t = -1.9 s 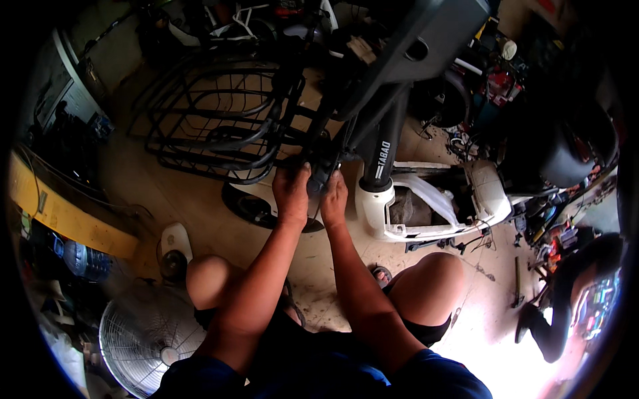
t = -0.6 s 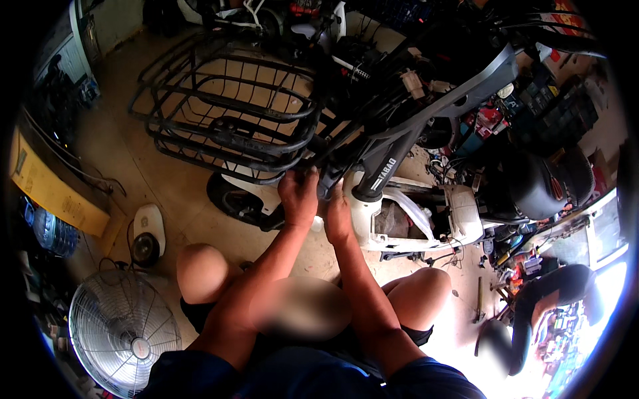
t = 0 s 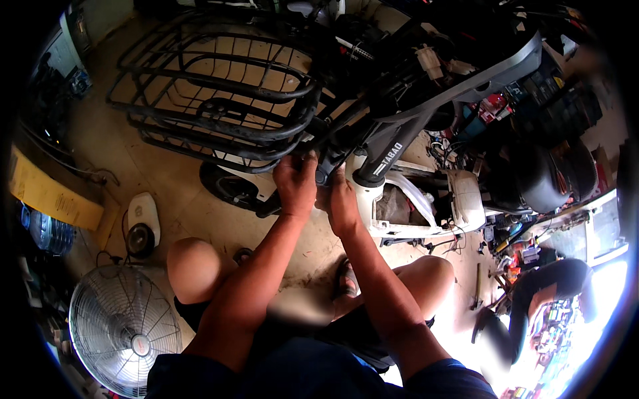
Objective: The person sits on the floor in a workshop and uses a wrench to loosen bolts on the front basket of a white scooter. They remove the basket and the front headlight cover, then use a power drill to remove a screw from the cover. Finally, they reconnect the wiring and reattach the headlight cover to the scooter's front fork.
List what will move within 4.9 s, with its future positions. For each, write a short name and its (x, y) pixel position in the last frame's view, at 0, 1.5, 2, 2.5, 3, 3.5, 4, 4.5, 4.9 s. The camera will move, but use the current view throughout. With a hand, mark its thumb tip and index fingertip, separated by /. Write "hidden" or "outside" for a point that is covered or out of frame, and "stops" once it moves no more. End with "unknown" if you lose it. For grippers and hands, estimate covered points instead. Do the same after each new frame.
small metal wrench: hidden (329, 157) (334, 161) (337, 162) (340, 164) (343, 166) (348, 170) (334, 159) (332, 161)
left hand: (311, 155)/(308, 146) (300, 149)/(299, 145) (306, 152)/(302, 144) (308, 152)/(309, 154) (313, 153)/(312, 148) (310, 150)/(314, 158) (307, 153)/(304, 148) stops
right hand: (344, 162)/(322, 180) (330, 165)/(326, 153) (333, 165)/(324, 156) (339, 165)/(320, 164) (343, 166)/(328, 173) (344, 163)/(337, 180) (347, 174)/(334, 176) (331, 168)/(331, 156) (333, 171)/(326, 159)

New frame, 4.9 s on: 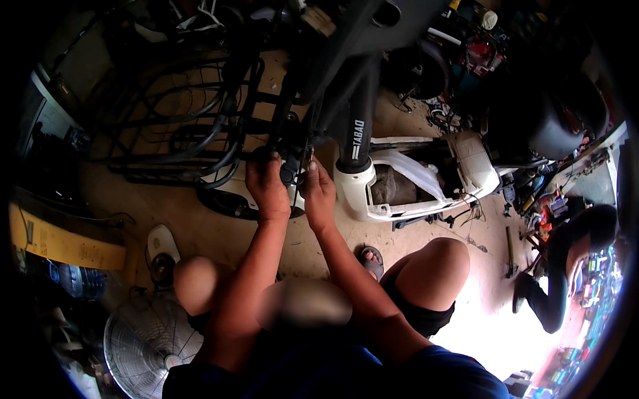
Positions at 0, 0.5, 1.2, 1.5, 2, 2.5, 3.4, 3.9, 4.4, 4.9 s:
small metal wrench: (310, 156) (316, 164) (318, 162) (322, 163) (321, 162) (458, 147) hidden hidden hidden hidden
scooter front end with black wire basket: (182, 120) (182, 120) (182, 120) (182, 120) (182, 120) (182, 120) (139, 130) (146, 144) (158, 153) (154, 146)
left hand: (274, 155)/(272, 151) (278, 155)/(278, 156) (278, 151)/(283, 159) (279, 151)/(285, 157) (280, 151)/(284, 158) (283, 154)/(282, 157) (286, 153)/(280, 146) (288, 155)/(291, 155) (299, 162)/(295, 154) (292, 160)/(287, 148)
right hand: (313, 165)/(306, 155) (318, 162)/(303, 168) (318, 159)/(318, 174) (320, 157)/(322, 172) (322, 160)/(318, 172) (474, 159)/(474, 147) unknown

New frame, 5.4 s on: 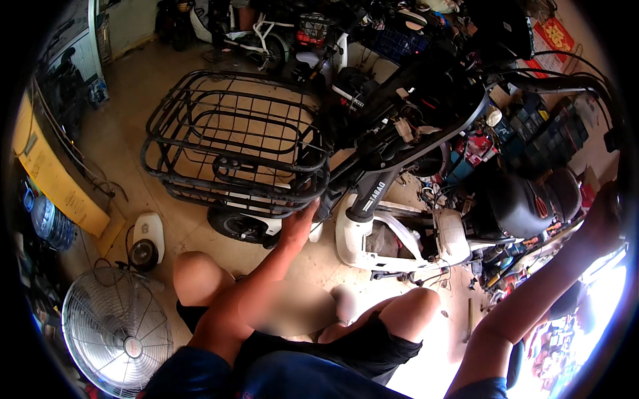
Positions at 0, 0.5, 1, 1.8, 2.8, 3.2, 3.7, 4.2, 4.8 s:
small metal wrench: hidden (435, 200) (403, 207) (411, 202) (420, 207) (407, 203) stops
scooter front end with black wire basket: (238, 144) (243, 149) (229, 158) (214, 132) (208, 132) (225, 117) stops
left hand: (318, 199)/(314, 188) (308, 204)/(304, 195) (217, 205)/(231, 200) (162, 151)/(179, 147) (149, 149)/(169, 143) (178, 121)/(189, 117) (178, 128)/(189, 128) (170, 137)/(181, 132) (170, 140)/(180, 130)
right hand: (604, 193)/(612, 190) (470, 182)/(447, 180) (388, 199)/(378, 194) (396, 201)/(383, 196) (407, 209)/(394, 204) (396, 205)/(382, 202) (396, 203)/(382, 200) (399, 208)/(385, 203) (400, 208)/(386, 204)

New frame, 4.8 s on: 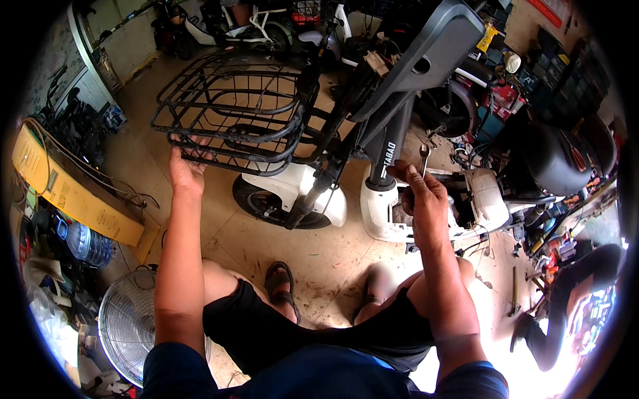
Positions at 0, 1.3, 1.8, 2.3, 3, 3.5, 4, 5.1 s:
small metal wrench: (423, 162) (421, 161) (420, 162) (416, 161) (400, 159) (398, 175) (398, 178) (384, 175)
scooter front end with black wire basket: (232, 112) (229, 116) (229, 117) (240, 121) (239, 123) (239, 122) (236, 119) (236, 126)
left hand: (174, 144)/(183, 132) (172, 148)/(182, 138) (173, 147)/(182, 139) (180, 151)/(188, 142) (188, 155)/(189, 138) (170, 155)/(180, 138) (154, 123)/(164, 115) (155, 115)/(166, 117)
right hand: (412, 169)/(398, 167) (412, 169)/(398, 168) (411, 171)/(397, 169) (409, 169)/(396, 166) (395, 169)/(384, 170) (390, 180)/(379, 179) (392, 185)/(381, 185) (379, 184)/(369, 185)

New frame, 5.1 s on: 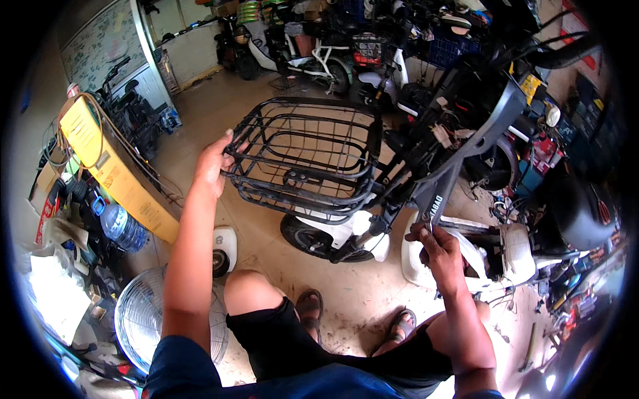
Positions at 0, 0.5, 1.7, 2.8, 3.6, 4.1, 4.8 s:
small metal wrench: (429, 223) (431, 224) (423, 228) (462, 222) (453, 225) (457, 228) (514, 219)
scooter front end with black wire basket: (304, 160) (301, 160) (307, 160) (317, 160) (341, 127) (354, 129) (352, 133)
left hand: (230, 134)/(238, 137) (230, 137)/(223, 135) (271, 128)/(262, 115) (236, 155)/(238, 139) (295, 92)/(293, 88) (317, 99)/(310, 96) (323, 170)/(325, 164)
right hand: (424, 231)/(415, 231) (425, 233)/(416, 230) (417, 235)/(409, 234) (456, 229)/(445, 231) (449, 233)/(440, 227) (452, 235)/(444, 230) (516, 217)/(506, 210)

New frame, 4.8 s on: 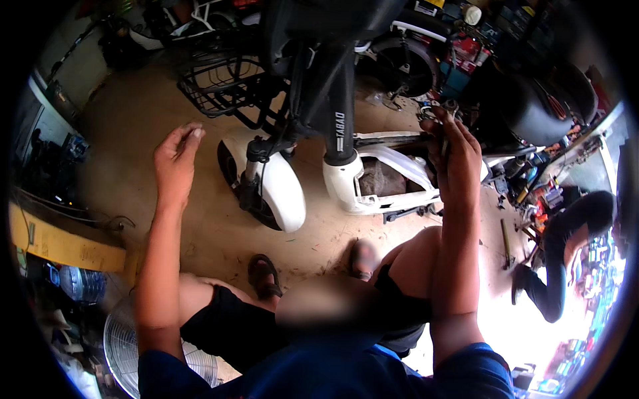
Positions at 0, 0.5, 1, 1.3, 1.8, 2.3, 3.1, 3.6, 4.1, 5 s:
small metal wrench: (448, 120) (449, 129) (430, 128) (425, 127) (401, 157) (390, 164) (317, 165) (534, 97) (545, 94) hidden
left hand: (195, 133)/(199, 125) (206, 148)/(209, 138) (214, 149)/(214, 140) (219, 145)/(219, 137) (219, 145)/(219, 134) (219, 146)/(219, 135) (299, 195)/(299, 188) (288, 191)/(297, 173) (278, 207)/(286, 191) (249, 213)/(254, 201)
right hand: (450, 117)/(434, 111) (442, 134)/(437, 134) (431, 132)/(421, 136) (430, 130)/(417, 136) (405, 135)/(395, 140) (394, 144)/(390, 144) (313, 176)/(312, 172) (532, 102)/(534, 96) (542, 95)/(545, 97) (323, 237)/(345, 234)

